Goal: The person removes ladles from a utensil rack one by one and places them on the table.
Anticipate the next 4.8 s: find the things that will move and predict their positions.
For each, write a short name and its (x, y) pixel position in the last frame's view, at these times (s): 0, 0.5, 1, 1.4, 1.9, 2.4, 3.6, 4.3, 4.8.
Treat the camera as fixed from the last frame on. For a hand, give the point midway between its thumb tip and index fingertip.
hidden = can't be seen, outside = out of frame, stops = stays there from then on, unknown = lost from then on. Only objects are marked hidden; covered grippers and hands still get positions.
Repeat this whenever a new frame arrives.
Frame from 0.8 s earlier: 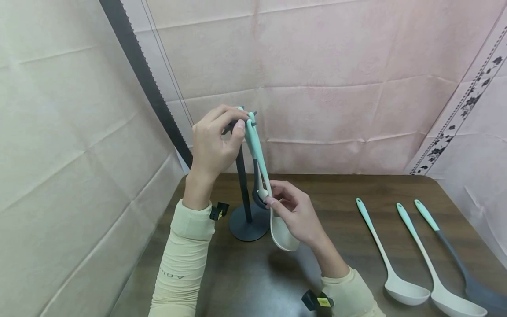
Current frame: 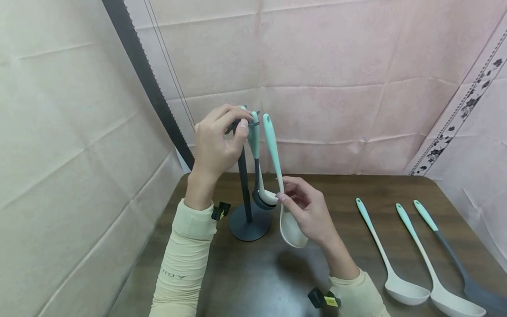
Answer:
white ladle with mint handle: (280, 184) (288, 183) (290, 185) (296, 183) (297, 184) (300, 187) (335, 207) (347, 216) (348, 224)
right hand: (277, 190) (284, 189) (287, 189) (291, 188) (293, 189) (296, 192) (329, 206) (342, 213) (343, 218)

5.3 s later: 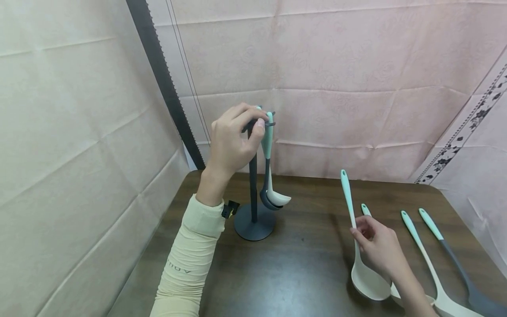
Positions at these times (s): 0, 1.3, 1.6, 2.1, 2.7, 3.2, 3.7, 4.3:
white ladle with mint handle: (355, 236) (354, 246) (354, 248) (357, 250) (354, 255) stops
right hand: (349, 227) (349, 236) (350, 238) (352, 237) (352, 244) (352, 246) (352, 247) (350, 236)

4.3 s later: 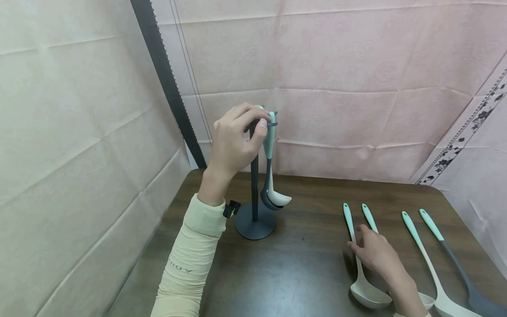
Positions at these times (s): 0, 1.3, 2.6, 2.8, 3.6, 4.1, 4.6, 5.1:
dark gray ladle with mint handle: (269, 166) (269, 166) (269, 166) (269, 166) (269, 166) (269, 166) (269, 168) (261, 174)
left hand: (264, 121) (264, 121) (262, 117) (268, 113) (268, 116) (271, 112) stops
right hand: (352, 236) (336, 208) (298, 180) (290, 171) (279, 147) (274, 144) (271, 141) (267, 144)

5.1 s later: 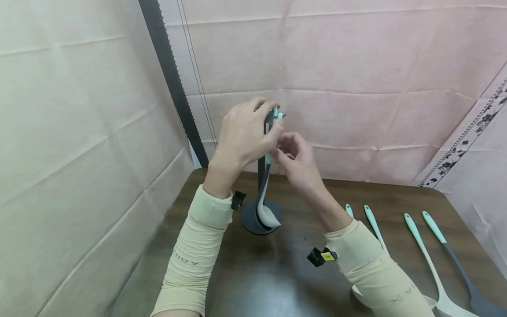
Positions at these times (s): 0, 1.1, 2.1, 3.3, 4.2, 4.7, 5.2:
dark gray ladle with mint handle: (266, 173) (290, 175) (291, 173) (287, 185) (297, 190) (303, 191) (308, 193)
right hand: (272, 144) (284, 144) (290, 148) (285, 158) (295, 159) (304, 158) (312, 159)

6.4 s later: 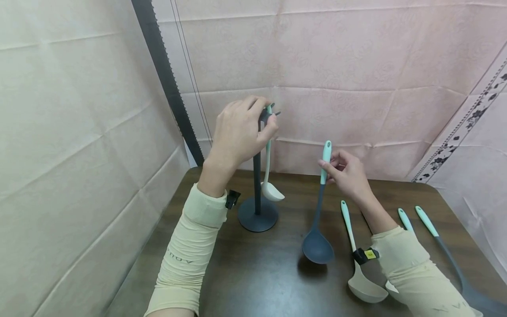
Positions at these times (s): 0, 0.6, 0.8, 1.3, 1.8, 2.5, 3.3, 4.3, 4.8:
dark gray ladle with mint handle: (320, 203) (323, 216) (323, 221) (321, 227) (321, 234) (322, 241) (323, 245) stops
right hand: (320, 162) (320, 175) (319, 180) (317, 187) (316, 194) (316, 201) (316, 208) (315, 212) (315, 213)

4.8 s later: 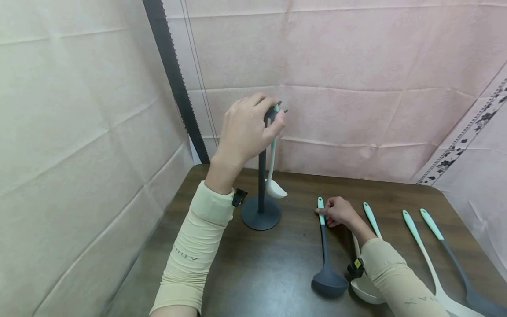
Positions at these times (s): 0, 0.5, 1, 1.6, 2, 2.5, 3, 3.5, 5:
left hand: (278, 109) (282, 107) (273, 111) (267, 108) (276, 108) (273, 105) (271, 106) stops
right hand: (319, 212) (319, 212) (319, 212) (320, 213) (321, 209) (319, 206) (316, 196) (313, 190) (296, 158)

